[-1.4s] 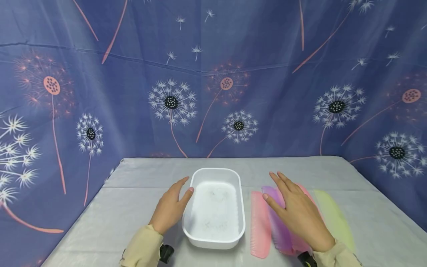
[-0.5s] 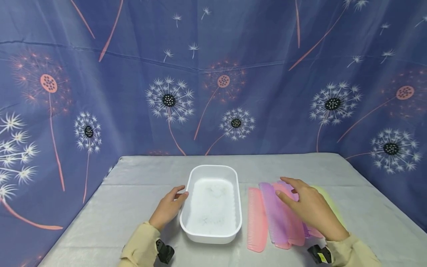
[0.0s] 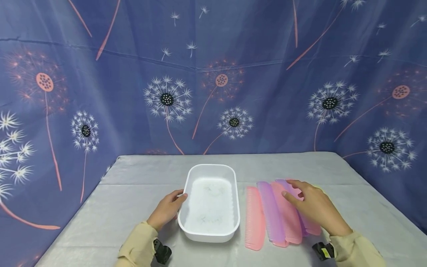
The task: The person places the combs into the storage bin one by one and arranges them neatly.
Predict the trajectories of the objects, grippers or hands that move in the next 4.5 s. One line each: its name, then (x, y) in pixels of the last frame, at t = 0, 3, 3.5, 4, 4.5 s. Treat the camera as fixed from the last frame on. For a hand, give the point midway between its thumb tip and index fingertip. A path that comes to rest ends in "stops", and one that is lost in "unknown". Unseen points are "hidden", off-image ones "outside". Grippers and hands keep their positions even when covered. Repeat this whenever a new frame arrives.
pink plastic comb: (288, 213) (281, 208) (265, 190) (242, 187) (221, 192)
right hand: (289, 189) (288, 195) (274, 177) (251, 173) (230, 178)

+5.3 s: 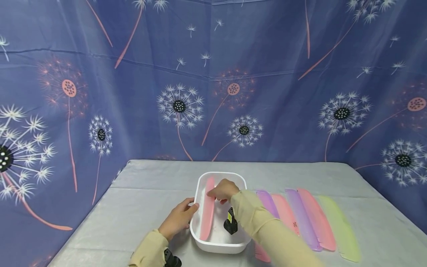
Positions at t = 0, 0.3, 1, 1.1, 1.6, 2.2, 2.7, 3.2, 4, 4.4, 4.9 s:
purple plastic comb: (269, 205) (269, 205) (269, 205) (269, 205) (269, 205) (269, 205) (269, 205) (268, 213) (270, 198) (253, 191) (237, 198)
right hand: (215, 199) (215, 203) (224, 197) (227, 193) (263, 189) (276, 213) (276, 211) (280, 207) (280, 190) (263, 182) (247, 187)

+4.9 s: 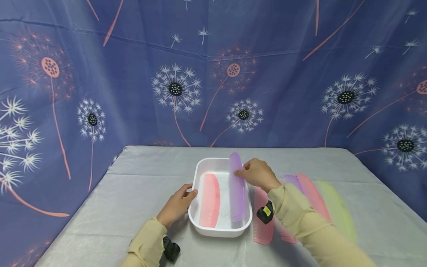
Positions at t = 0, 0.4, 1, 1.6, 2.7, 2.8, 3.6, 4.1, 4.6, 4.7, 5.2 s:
purple plastic comb: (237, 188) (229, 195) (228, 199) (230, 200) stops
right hand: (246, 176) (236, 184) (232, 188) (236, 185) (253, 179) (255, 179) (268, 186) (271, 191) (271, 196) (271, 196) (269, 202)

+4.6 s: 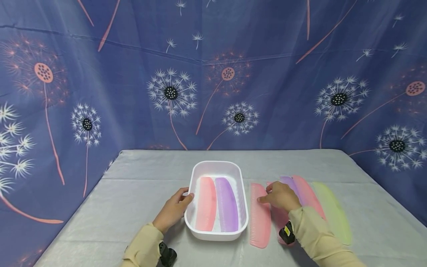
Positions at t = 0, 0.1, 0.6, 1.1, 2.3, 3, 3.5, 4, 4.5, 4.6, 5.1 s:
pink plastic comb: (260, 215) (260, 215) (260, 215) (260, 215) (258, 212) (259, 209) (261, 201) (261, 196) (257, 190) (254, 190) (243, 189)
right hand: (268, 198) (267, 198) (266, 204) (267, 202) (265, 196) (268, 192) (270, 184) (270, 177) (264, 170) (262, 169) (249, 173)

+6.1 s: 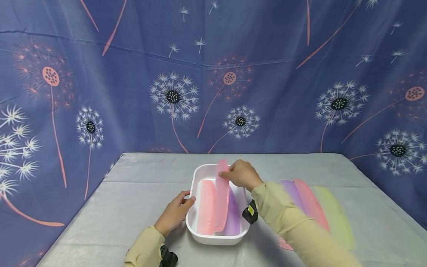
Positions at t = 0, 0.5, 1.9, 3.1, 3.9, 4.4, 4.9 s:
pink plastic comb: (222, 196) (213, 199) (207, 206) stops
right hand: (230, 178) (220, 181) (215, 191) (224, 189) (248, 184) (268, 184) (285, 187)

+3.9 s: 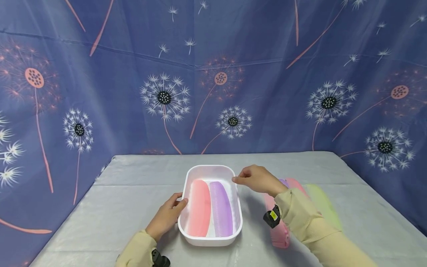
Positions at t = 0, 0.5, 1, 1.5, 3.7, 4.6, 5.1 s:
pink plastic comb: (297, 188) (297, 188) (297, 188) (297, 188) hidden (299, 211) (294, 206)
right hand: (240, 184) (259, 183) (276, 186) (294, 188) unknown

